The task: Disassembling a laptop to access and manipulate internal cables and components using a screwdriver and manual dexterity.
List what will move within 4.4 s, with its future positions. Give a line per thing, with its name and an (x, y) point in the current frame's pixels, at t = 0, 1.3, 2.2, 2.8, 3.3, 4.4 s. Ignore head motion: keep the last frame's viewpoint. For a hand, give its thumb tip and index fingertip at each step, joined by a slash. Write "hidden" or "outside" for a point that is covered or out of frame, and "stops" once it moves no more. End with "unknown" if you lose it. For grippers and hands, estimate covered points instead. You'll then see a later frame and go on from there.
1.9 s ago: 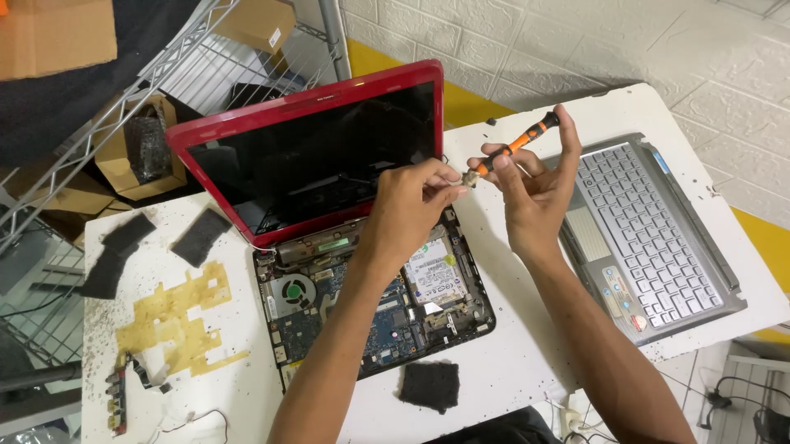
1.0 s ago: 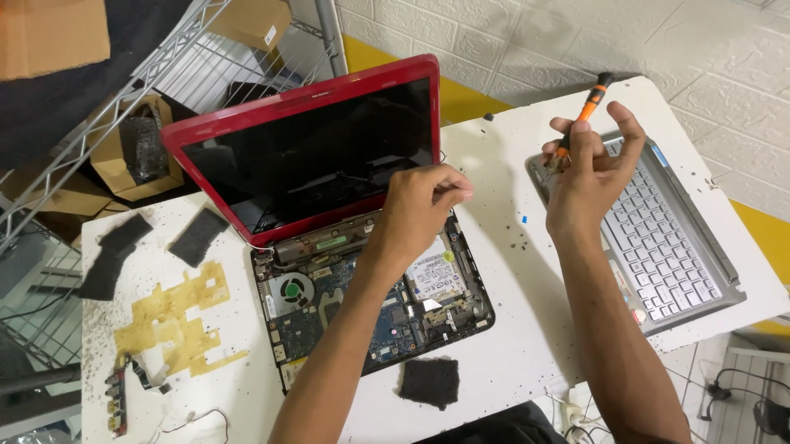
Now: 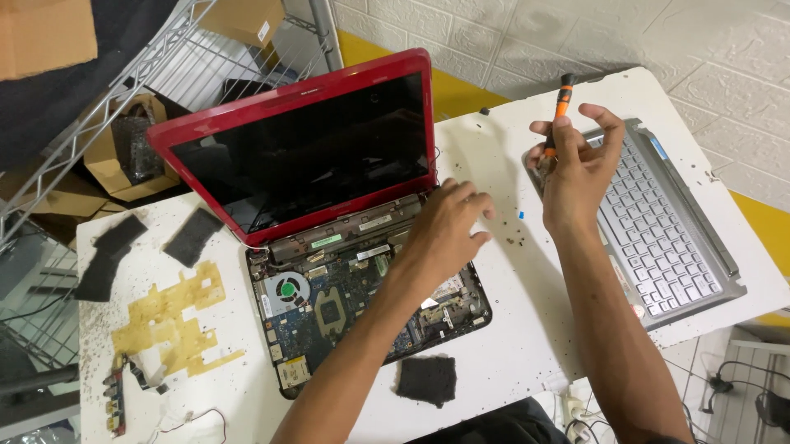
orange and black screwdriver: (559, 118) (474, 153) (469, 156) (466, 161) (462, 184) (460, 183)
left hand: (482, 233)/(486, 221) (451, 240)/(454, 192) (451, 239)/(452, 194) (446, 250)/(442, 189) (425, 231)/(426, 215) (417, 212)/(419, 219)
right hand: (563, 118)/(582, 107) (488, 168)/(469, 169) (484, 173)/(464, 176) (483, 179)/(460, 180) (453, 247)/(447, 217) (457, 249)/(449, 212)

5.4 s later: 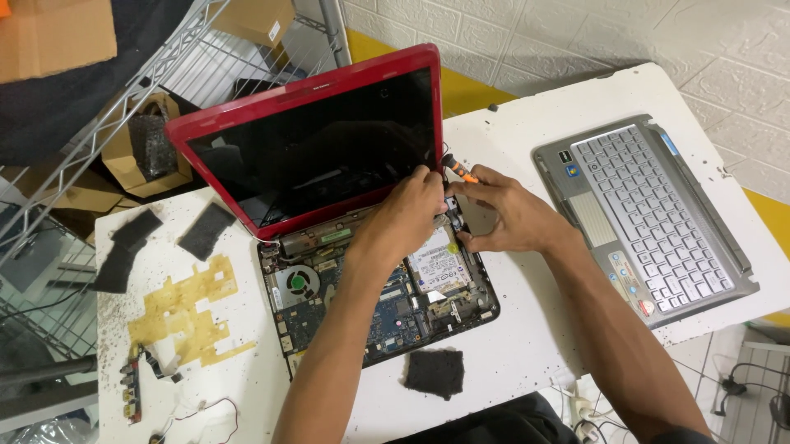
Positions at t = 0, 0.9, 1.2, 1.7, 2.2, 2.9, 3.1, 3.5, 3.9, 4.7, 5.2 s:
left hand: (430, 218)/(431, 202) (449, 236)/(435, 194) (447, 226)/(434, 199) stops
right hand: (463, 241)/(447, 193) (463, 238)/(451, 199) (465, 235)/(459, 200) (466, 242)/(464, 202) (465, 239)/(468, 217) stops

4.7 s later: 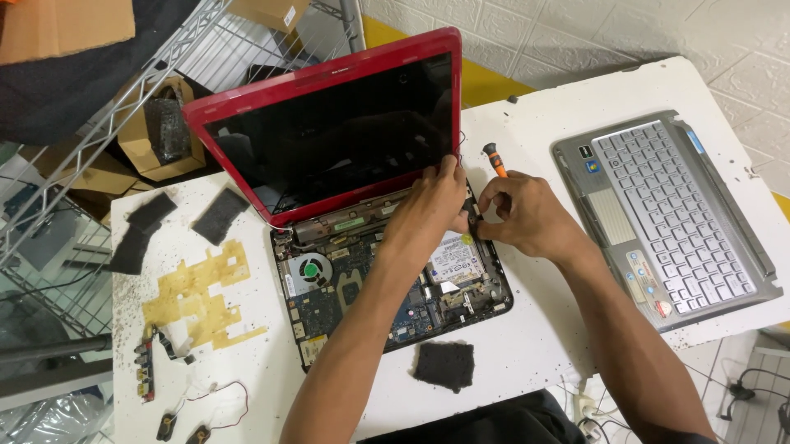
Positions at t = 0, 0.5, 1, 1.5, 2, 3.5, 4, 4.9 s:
small black connector with cable: (473, 216) (471, 212) (470, 211) (462, 203) (451, 195) (451, 194) (460, 195) (460, 204)
left hand: (463, 219)/(454, 180) (465, 219)/(456, 184) (460, 225)/(453, 185) (459, 225)/(449, 192) (450, 212)/(451, 191) (451, 212)/(448, 194) (450, 195)/(452, 196) (442, 217)/(444, 209)
right hand: (473, 230)/(485, 212) (477, 229)/(482, 211) (480, 227)/(484, 214) (491, 213)/(489, 203) (480, 203)/(476, 187) (475, 196)/(476, 184) (476, 196)/(470, 187) (475, 203)/(471, 198)

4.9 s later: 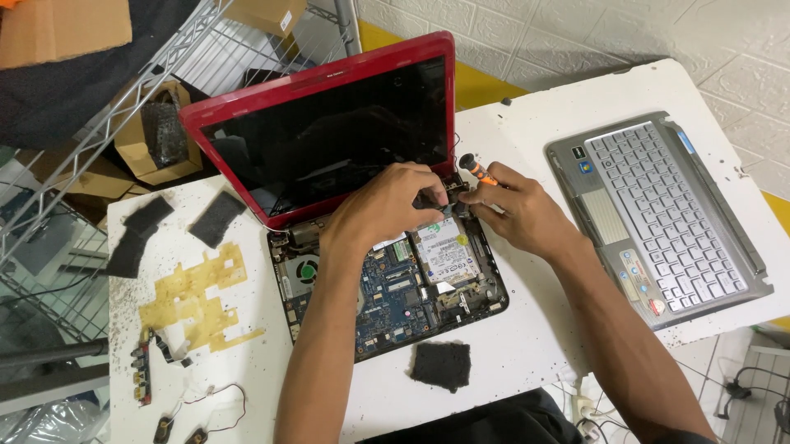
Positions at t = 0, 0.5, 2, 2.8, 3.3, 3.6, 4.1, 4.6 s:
orange and black screwdriver: (488, 179) (486, 181) (478, 181) stops
left hand: (435, 217)/(437, 210) (436, 213)/(438, 216) (427, 210)/(426, 215) (440, 217)/(425, 224) (439, 213)/(421, 222) (438, 218)/(414, 224) (437, 218)/(415, 226) (433, 210)/(421, 218)

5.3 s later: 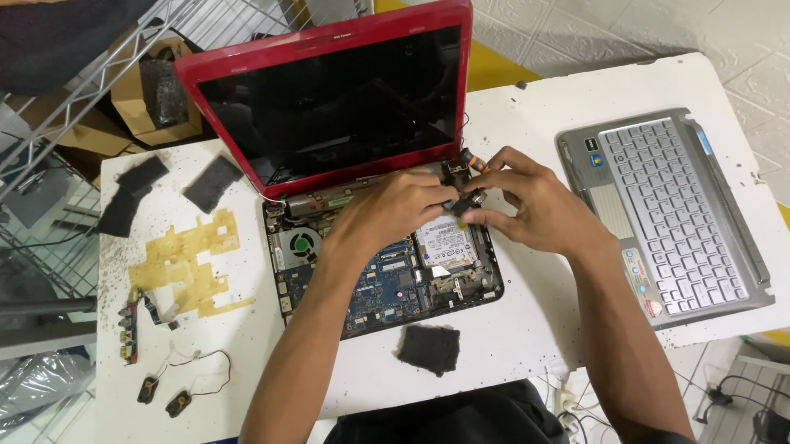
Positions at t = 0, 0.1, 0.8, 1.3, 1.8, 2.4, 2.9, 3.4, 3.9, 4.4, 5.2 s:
orange and black screwdriver: (483, 168) (482, 175) (470, 175) (472, 176) (470, 179) (470, 176) (472, 171) (472, 170) (471, 172) stops
left hand: (444, 212)/(447, 209) (449, 214)/(452, 206) (441, 206)/(438, 203) (449, 203)/(444, 199) (449, 202)/(442, 200) (447, 197)/(442, 200) (446, 198)/(447, 199) (448, 195)/(447, 198) (445, 195)/(445, 196) (444, 196)/(449, 186) (457, 189)/(456, 192)
right hand: (466, 223)/(468, 197) (466, 217)/(469, 199) (458, 220)/(465, 200) (460, 221)/(461, 198) (462, 220)/(458, 200) (461, 204)/(456, 194) (471, 190)/(454, 185) (472, 189)/(455, 183) (469, 196)/(454, 188) (464, 201)/(454, 191) (466, 199)/(459, 192)

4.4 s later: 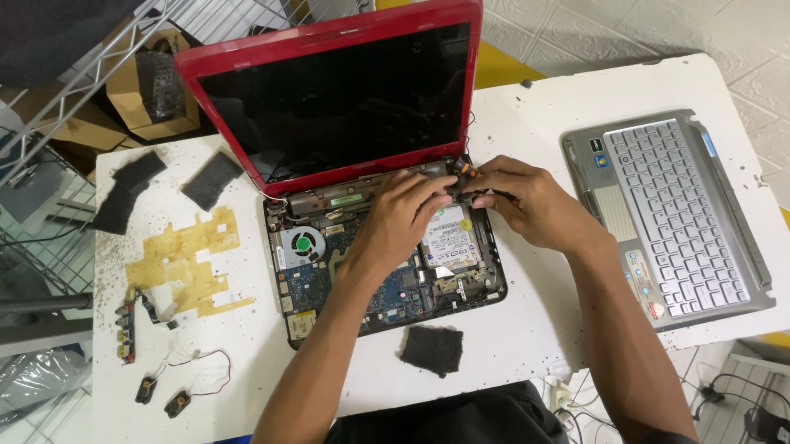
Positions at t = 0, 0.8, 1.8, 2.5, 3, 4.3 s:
left hand: (448, 195)/(453, 184) (461, 188)/(460, 191) (439, 185)/(448, 184) (451, 197)/(453, 191) (450, 205)/(452, 208) (443, 198)/(453, 200)

